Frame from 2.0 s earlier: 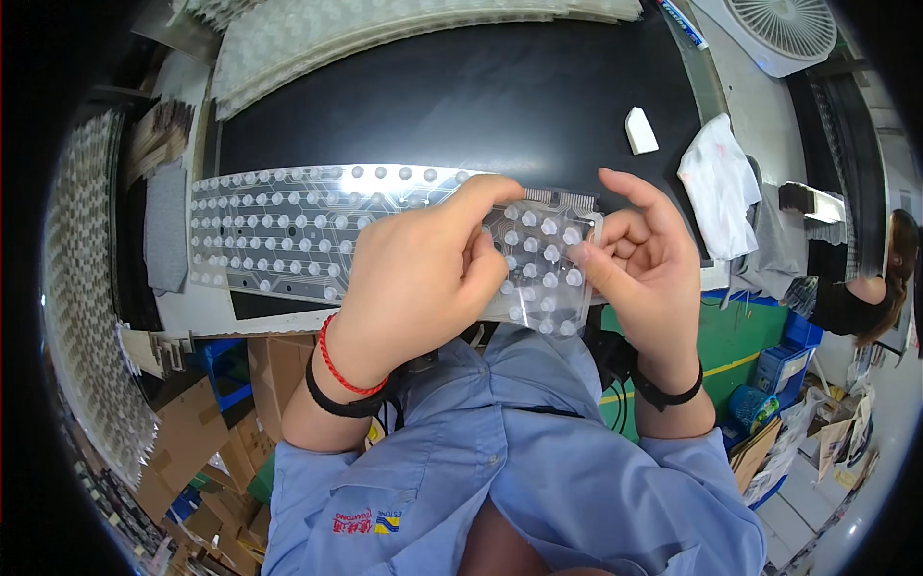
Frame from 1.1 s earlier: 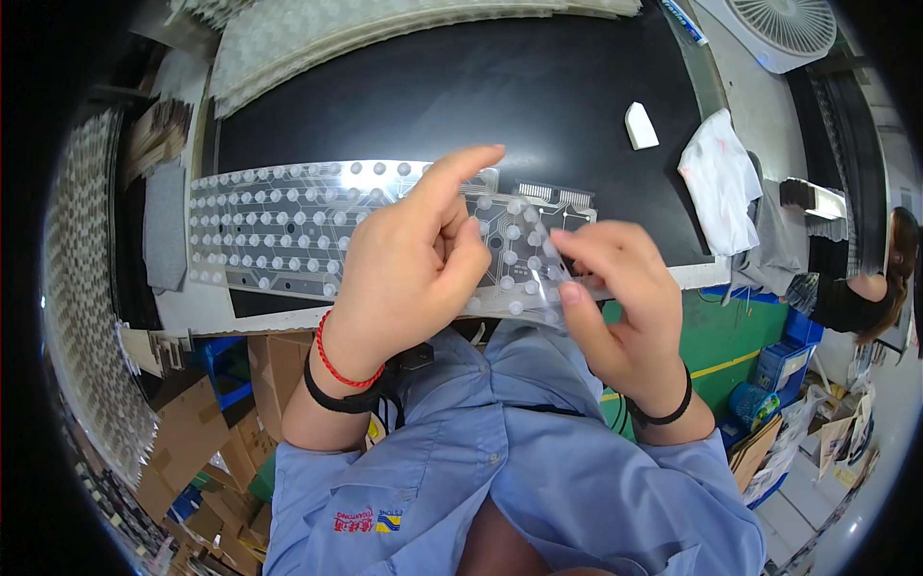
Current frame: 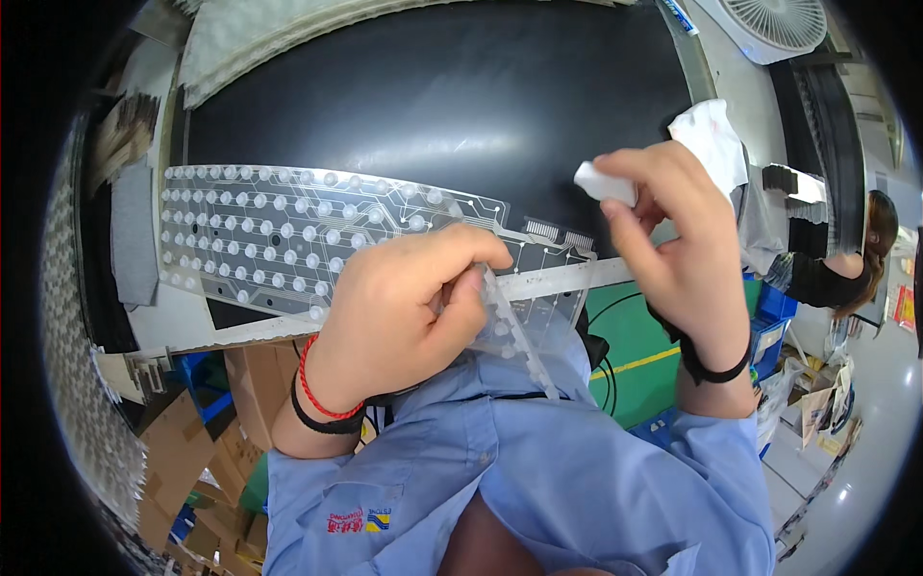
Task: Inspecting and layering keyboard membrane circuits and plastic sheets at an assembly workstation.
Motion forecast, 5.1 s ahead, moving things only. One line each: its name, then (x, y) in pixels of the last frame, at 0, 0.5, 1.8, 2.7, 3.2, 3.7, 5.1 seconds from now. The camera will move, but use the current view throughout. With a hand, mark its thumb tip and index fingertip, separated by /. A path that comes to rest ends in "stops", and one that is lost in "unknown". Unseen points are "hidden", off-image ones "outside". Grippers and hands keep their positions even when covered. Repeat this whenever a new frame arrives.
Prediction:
clear dotted keyboard membrane: (361, 251) (362, 244) (356, 240) (356, 238) (355, 236) (353, 235) (344, 234)
small white eraser: (604, 183) (540, 222) (564, 221) (622, 249) (649, 215) (639, 93) (639, 93)
white wiping cloth: (711, 144) (711, 144) (711, 144) (711, 144) (711, 144) (701, 147) (682, 192)
left hand: (462, 272)/(495, 257) (454, 262)/(480, 252) (448, 256)/(474, 246) (443, 258)/(469, 248) (440, 255)/(469, 245) (440, 269)/(467, 256) (437, 259)/(464, 252)
right hand: (617, 207)/(608, 171) (554, 240)/(545, 217) (575, 237)/(563, 215) (622, 263)/(620, 245) (651, 229)/(646, 207) (689, 163)/(695, 139) (708, 218)/(709, 204)

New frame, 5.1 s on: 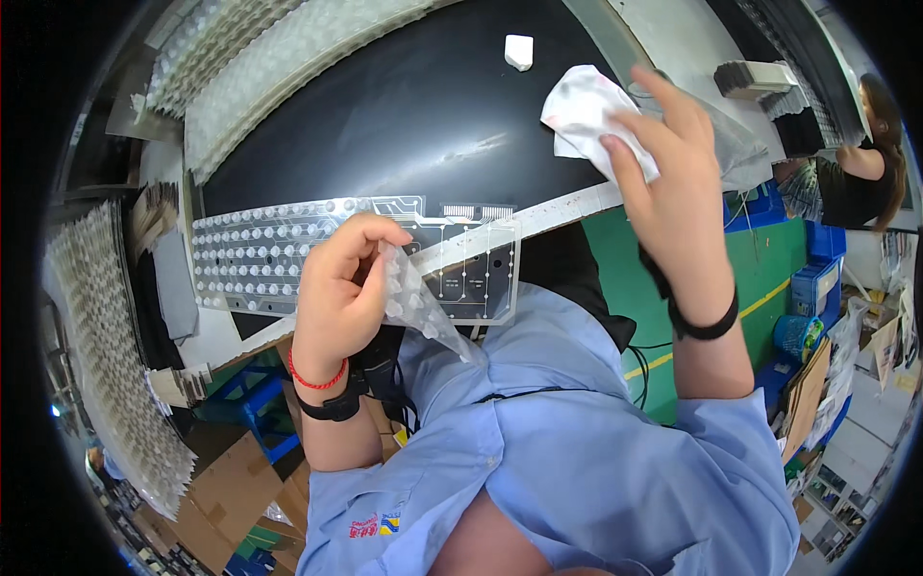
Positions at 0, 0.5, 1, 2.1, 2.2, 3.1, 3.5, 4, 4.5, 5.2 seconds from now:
clear dotted keyboard membrane: (346, 259) (349, 257) (384, 219) outside outside outside outside stops
white wiping cloth: (594, 118) (597, 122) (597, 122) (597, 122) (597, 122) (597, 122) (597, 122) (597, 122) (610, 94) (694, 8)
left hand: (388, 249)/(405, 236) (388, 271)/(395, 227) (348, 352)/(352, 355) (315, 306)/(310, 299) (317, 306)/(311, 299) unknown
right hand: (630, 131)/(625, 117) (543, 309)/(508, 259) (571, 162)/(558, 161) outside outside outside outside (530, 16)/outside (655, 115)/(645, 90) (722, 41)/(709, 20)

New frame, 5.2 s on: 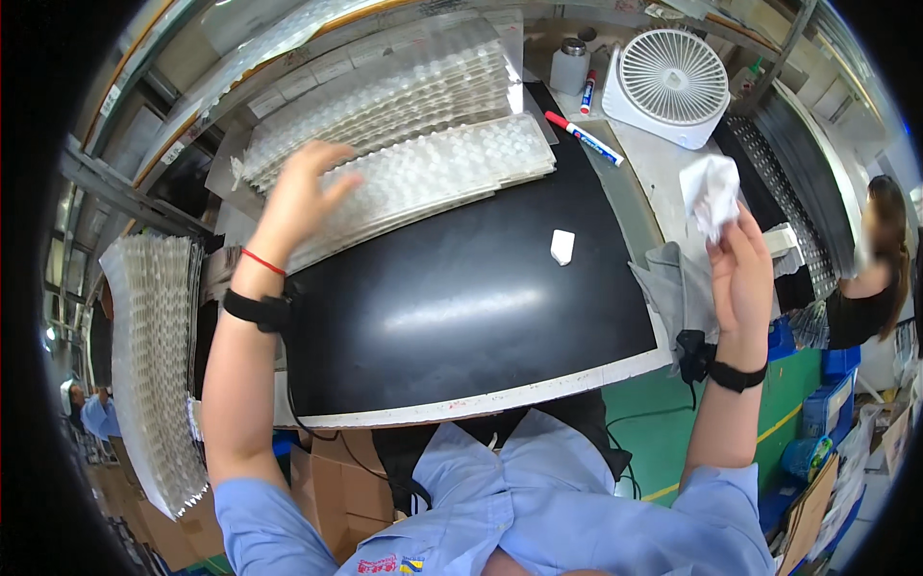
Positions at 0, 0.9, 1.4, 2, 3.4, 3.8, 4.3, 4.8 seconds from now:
clear dotted keyboard membrane: (411, 176) (423, 177) (265, 102) (427, 361) (419, 373) (420, 372) (407, 372) (407, 374)
white wiping cloth: (710, 194) (640, 228) stops
left hand: (348, 178)/(342, 148) (323, 236)/(328, 238) (221, 235)/(225, 217) (367, 416)/(369, 398) (437, 362)/(460, 306) (443, 363)/(465, 350) (445, 368)/(449, 361) (449, 371)/(440, 360)
right hand: (729, 225)/(722, 201) (617, 321)/(597, 306) (580, 327)/(558, 308) (576, 342)/(563, 312) (552, 374)/(560, 324) (551, 382)/(561, 321) (565, 334)/(564, 293) (551, 288)/(539, 261)

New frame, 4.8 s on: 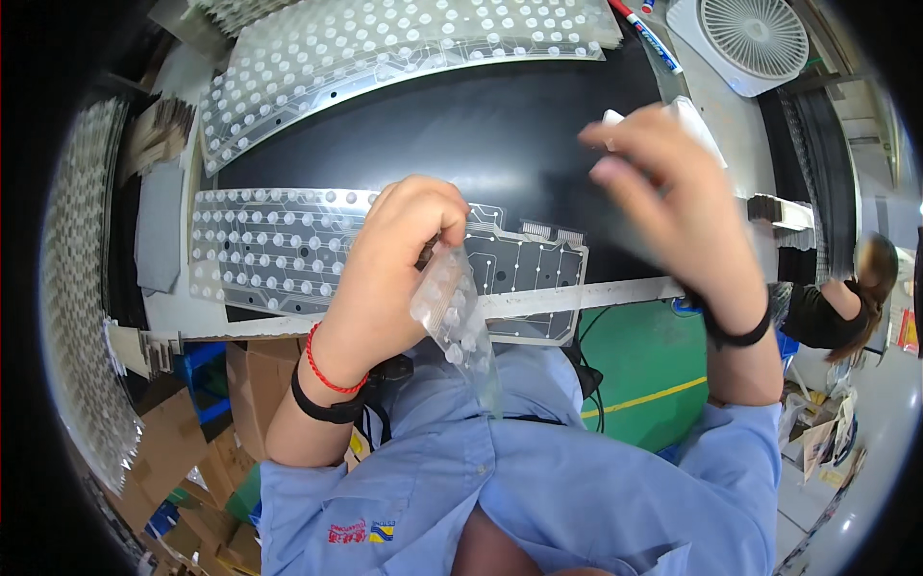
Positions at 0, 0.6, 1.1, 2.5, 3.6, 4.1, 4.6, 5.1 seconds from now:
small white eraser: (613, 124) (613, 124) (613, 124) (613, 124) (529, 247) (554, 249) (589, 248) (512, 252)
right hand: (611, 174)/(602, 137) (581, 243)/(572, 222) (576, 279)/(571, 261) (647, 139)/(643, 114) (534, 258)/(530, 238) (548, 260)/(545, 241) (580, 260)/(577, 240) (535, 262)/(527, 243)

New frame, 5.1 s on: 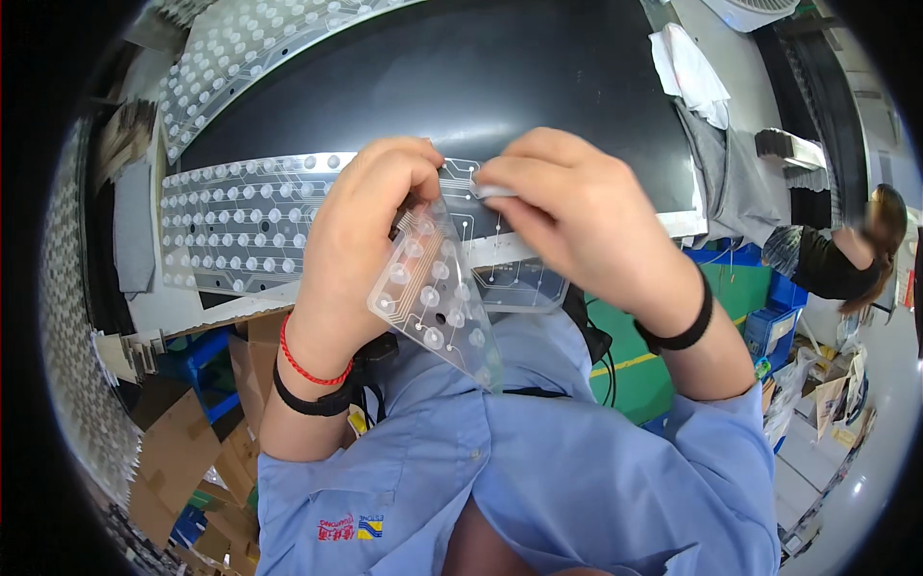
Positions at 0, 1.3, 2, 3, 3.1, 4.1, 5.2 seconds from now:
clear dotted keyboard membrane: (355, 223) (365, 227) (374, 227) (359, 228) (359, 228) (361, 229) (347, 236)
small white eraser: (495, 192) (588, 191) (551, 199) (629, 41) stops
white wiping cloth: (689, 73) (689, 73) (689, 73) (698, 36) (682, 30) (674, 291) (633, 197)
left hand: (425, 222)/(424, 193) (421, 218)/(420, 200) (414, 212)/(412, 192) (421, 215)/(424, 197) (422, 215)/(425, 196) (427, 213)/(425, 192) (395, 205)/(392, 181)
right hand: (523, 203)/(511, 180) (595, 206)/(588, 186) (582, 212)/(580, 204) (706, 35)/(693, 13) (710, 21)/outside (695, 298)/(700, 290) (663, 208)/(647, 198)

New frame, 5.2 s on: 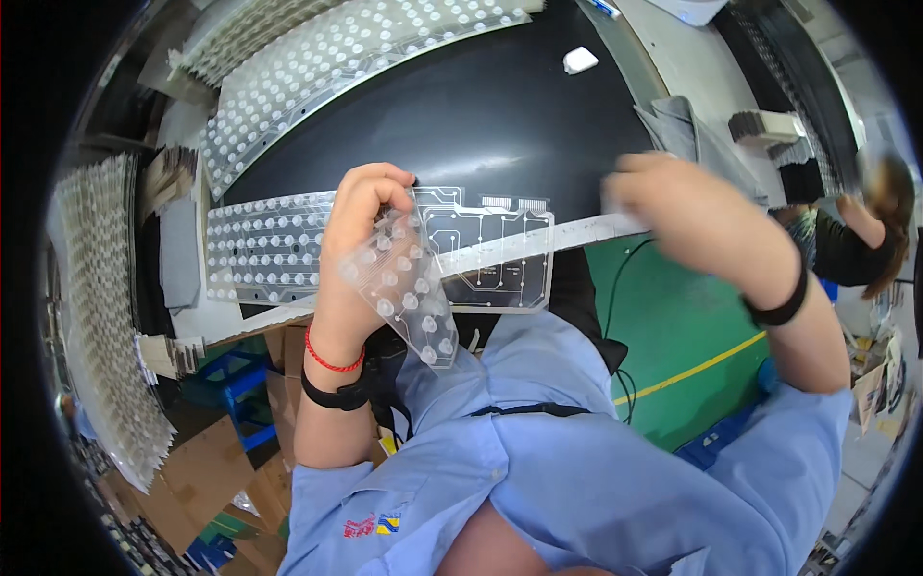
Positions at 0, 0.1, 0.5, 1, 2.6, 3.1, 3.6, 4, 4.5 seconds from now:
clear dotted keyboard membrane: (369, 248) (378, 243) (345, 242) (353, 166) outside outside hidden hidden hidden
clear dotted keyboard membrane: (353, 40) (353, 40) (353, 40) (353, 40) (303, 84) (376, 227) (388, 241) stops
white wiping cloth: (617, 199) (683, 148) (670, 140) stops
left hand: (407, 220)/(402, 200) (420, 220)/(421, 187) (404, 268)/(386, 259) (383, 336)/(364, 351) (340, 278)/(327, 272) (415, 291)/(420, 264) (425, 272)/(430, 255) (471, 254)/(474, 207) (435, 225)/(452, 184)
right hand: (647, 205)/(630, 197) (709, 159)/(697, 153) (576, 269)/(567, 276) (610, 124)/(594, 101) (472, 60)/(441, 46) (567, 275)/(567, 255) (572, 249)/(579, 196) (567, 241)/(568, 190) (559, 250)/(570, 193)

